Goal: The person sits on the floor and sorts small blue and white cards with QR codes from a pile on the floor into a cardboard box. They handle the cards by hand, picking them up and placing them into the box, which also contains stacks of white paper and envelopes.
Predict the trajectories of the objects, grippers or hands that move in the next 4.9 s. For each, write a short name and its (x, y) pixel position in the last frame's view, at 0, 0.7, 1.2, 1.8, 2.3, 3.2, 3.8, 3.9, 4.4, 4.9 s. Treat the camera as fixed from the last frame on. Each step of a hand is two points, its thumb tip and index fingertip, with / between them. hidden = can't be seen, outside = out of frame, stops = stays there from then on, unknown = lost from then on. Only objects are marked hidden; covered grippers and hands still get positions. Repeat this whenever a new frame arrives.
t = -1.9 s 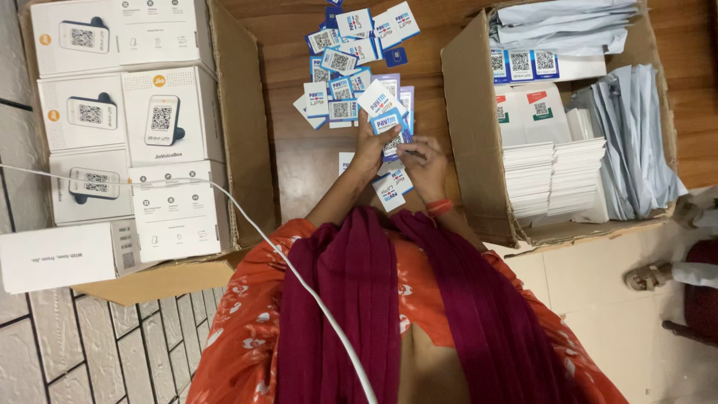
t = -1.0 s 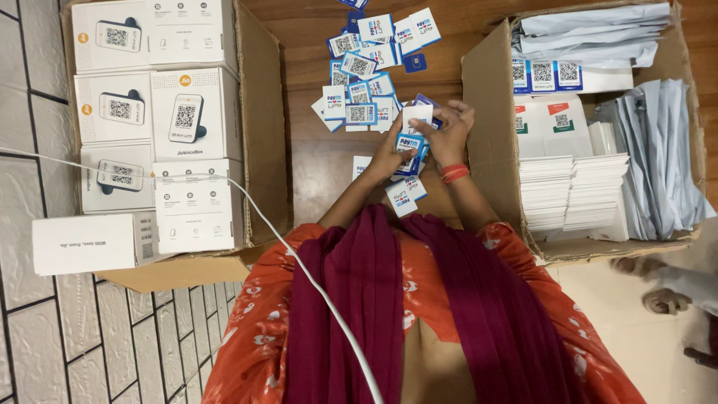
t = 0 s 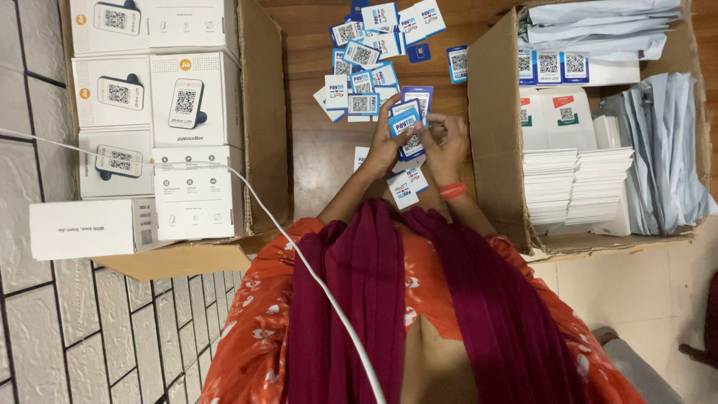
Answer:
stack of blue and white QR cards: (407, 130) (399, 141) (396, 126) (353, 134) (339, 149) (372, 155) (335, 158) (330, 158) (340, 158) (346, 148)
white Paytm UPI card: (403, 191) (403, 191) (403, 191) (403, 191) (403, 191) (403, 191) (443, 105) (449, 96) stops
white Paytm UPI card: (361, 157) (361, 157) (361, 157) (361, 157) (361, 157) (361, 157) (361, 157) (361, 157) (369, 136) (371, 126)
blue and white QR card: (458, 64) (458, 64) (458, 64) (458, 64) (419, 61) hidden hidden hidden hidden hidden
left hand: (414, 132)/(401, 96) (396, 134)/(393, 110) (391, 116)/(373, 100) (320, 114)/(359, 114) (324, 129)/(347, 130) (375, 143)/(386, 144) (345, 148)/(350, 146) (341, 148)/(342, 146) (348, 143)/(353, 147) (358, 136)/(363, 141)
right hand: (417, 126)/(428, 119) (459, 93)/(472, 79) (409, 145)/(428, 117) (428, 92)/(447, 71) (417, 81)/(430, 63) (380, 130)/(373, 111) (406, 134)/(417, 111) (388, 148)/(396, 125) (377, 155)/(380, 123) (373, 144)/(389, 112)

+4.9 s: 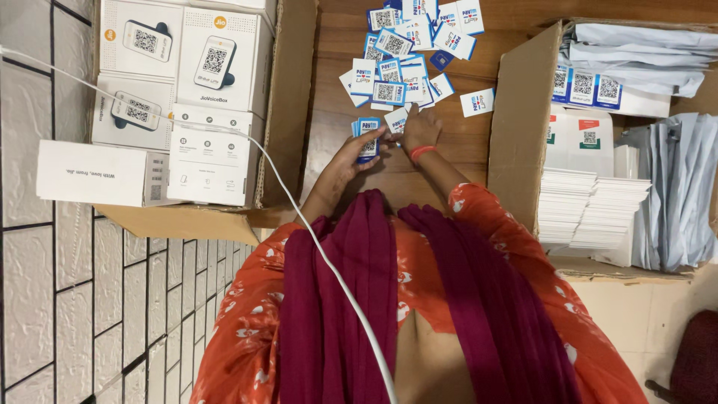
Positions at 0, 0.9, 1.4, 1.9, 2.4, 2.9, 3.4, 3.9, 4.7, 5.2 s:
stack of blue and white QR cards: (367, 139) (368, 131) (382, 151) (396, 143) (634, 114) (638, 96) (630, 99) stops
stack of blue and white QR cards: hidden hidden hidden hidden hidden hidden hidden hidden (419, 84) (430, 97)
left hand: (381, 129)/(384, 135) (351, 102)/(383, 110) (386, 119)/(398, 138) (392, 104)/(403, 116) (425, 123)/(422, 117) (417, 128)/(414, 122) (418, 137)/(418, 131) (402, 118)/(385, 77) (415, 111)/(403, 57) (426, 122)/(412, 69)
right hand: (393, 139)/(414, 110) (364, 164)/(380, 117) (377, 171)/(388, 127) (400, 160)/(430, 131) (649, 131)/(657, 115) (647, 103)/(649, 97) (638, 101)/(649, 92) (454, 102)/(457, 86) (429, 81)/(429, 77) (446, 89)/(439, 85)

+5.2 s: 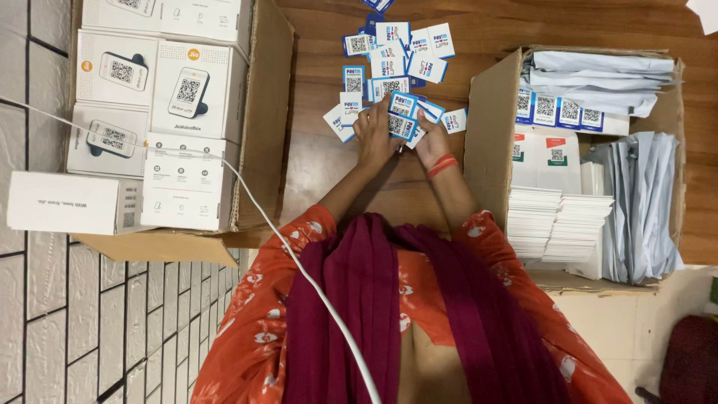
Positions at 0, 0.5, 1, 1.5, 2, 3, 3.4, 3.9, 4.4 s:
stack of blue and white QR cards: (406, 119) (411, 125) (410, 135) (379, 140) (397, 142) (396, 146) (386, 138) stops
left hand: (403, 143)/(386, 95) (407, 145)/(398, 109) (410, 136)/(395, 126) (375, 142)/(388, 144) (391, 136)/(398, 136) (394, 147)/(391, 140) (387, 139)/(385, 132) (397, 142)/(396, 134) (390, 136)/(397, 135)
right hand: (421, 111)/(415, 107) (426, 125)/(418, 121) (442, 135)/(432, 128) (434, 141)/(437, 134) (403, 151)/(418, 136) (428, 158)/(419, 148) (457, 144)/(452, 134) (415, 145)/(441, 135) (415, 146)/(437, 131)

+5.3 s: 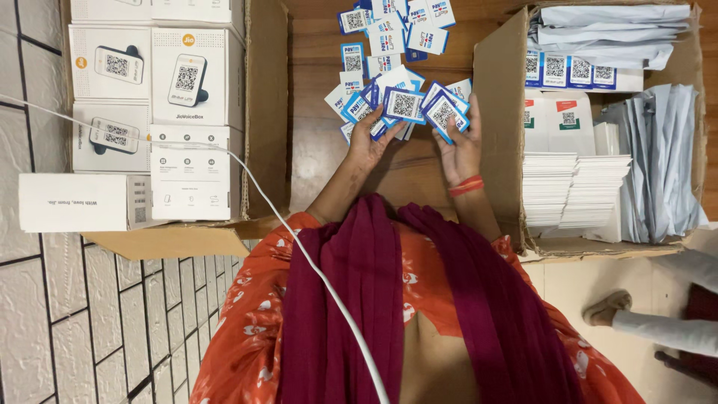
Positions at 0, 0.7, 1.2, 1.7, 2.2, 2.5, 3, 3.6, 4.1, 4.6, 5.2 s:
stack of blue and white QR cards: (388, 103) (388, 111) (396, 118) (388, 118) (395, 116) (389, 117) (390, 124) (386, 138) (376, 128) (385, 133) (391, 151)
left hand: (380, 106)/(388, 104) (389, 115)/(394, 112) (407, 120)/(409, 115) (396, 114)/(399, 114) (387, 124)/(395, 117) (378, 122)/(382, 114) (376, 122)/(387, 120) (380, 118)/(397, 119) (338, 94)/(385, 99) (360, 97)/(403, 110) (391, 125)/(414, 128)
right hand: (451, 119)/(469, 97) (442, 126)/(447, 122) (429, 134)/(429, 138) (436, 133)/(439, 138) (409, 148)/(415, 134) (461, 119)/(461, 118) (448, 137)/(449, 112) (401, 131)/(387, 91) (414, 113)/(419, 94) (434, 117)/(431, 103) (408, 124)/(393, 115)

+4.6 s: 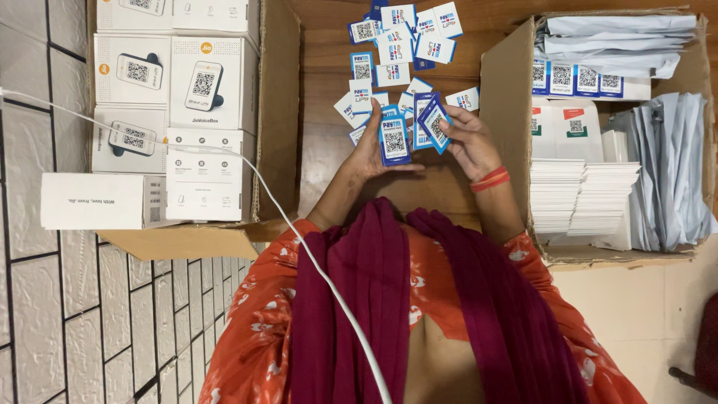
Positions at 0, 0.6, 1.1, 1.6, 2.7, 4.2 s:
stack of blue and white QR cards: (394, 140) (400, 157) (395, 154) (405, 152) (402, 170) (614, 86)
left hand: (370, 105)/(412, 118) (400, 132)/(422, 135) (383, 114)/(412, 130) (406, 132)/(420, 152) (389, 125)/(415, 144) (393, 132)/(401, 132)
right hand: (443, 124)/(440, 112) (417, 131)/(403, 122) (413, 135)/(402, 121) (399, 182)/(410, 119) (391, 195)/(423, 137) (620, 89)/(621, 79)

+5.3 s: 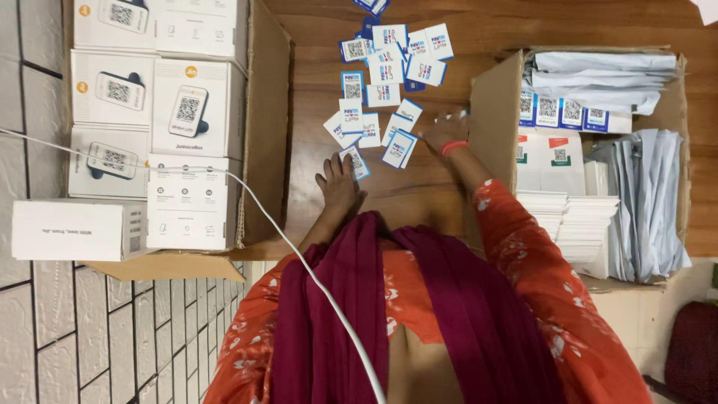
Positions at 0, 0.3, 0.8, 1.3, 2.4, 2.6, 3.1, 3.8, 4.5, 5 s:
small bunch of blue and white QR cards: hidden hidden hidden hidden (397, 108) (396, 116) (408, 171) (362, 165) (355, 175) (359, 165)
white Paytm UPI card: (453, 117) (410, 115) hidden hidden hidden hidden hidden hidden hidden hidden
blue QR card: outside outside outside (361, 37) (363, 52) stops
blue and white QR card: (356, 164) (356, 164) (356, 164) (356, 164) (356, 164) (359, 153) (373, 146) hidden hidden hidden
blue and white Paytm card: hidden hidden hidden hidden hidden (433, 114) (433, 114) (433, 114) (427, 108) (446, 140)
left hand: (365, 195)/(345, 156) (363, 191)/(335, 150) (366, 189)/(344, 140) (367, 190)/(344, 143) (368, 187)/(344, 140) (368, 147)/(351, 137) (358, 133)/(378, 121) (334, 151)/(369, 142) (335, 151)/(363, 159) (333, 140)/(375, 148)
right hand: (421, 129)/(442, 107) (412, 126)/(423, 105) (374, 32)/outside (358, 82)/(354, 51) (399, 118)/(406, 108) (413, 131)/(404, 117) (418, 189)/(411, 186) (385, 196)/(363, 175) (403, 117)/(426, 96) (451, 130)/(452, 129)

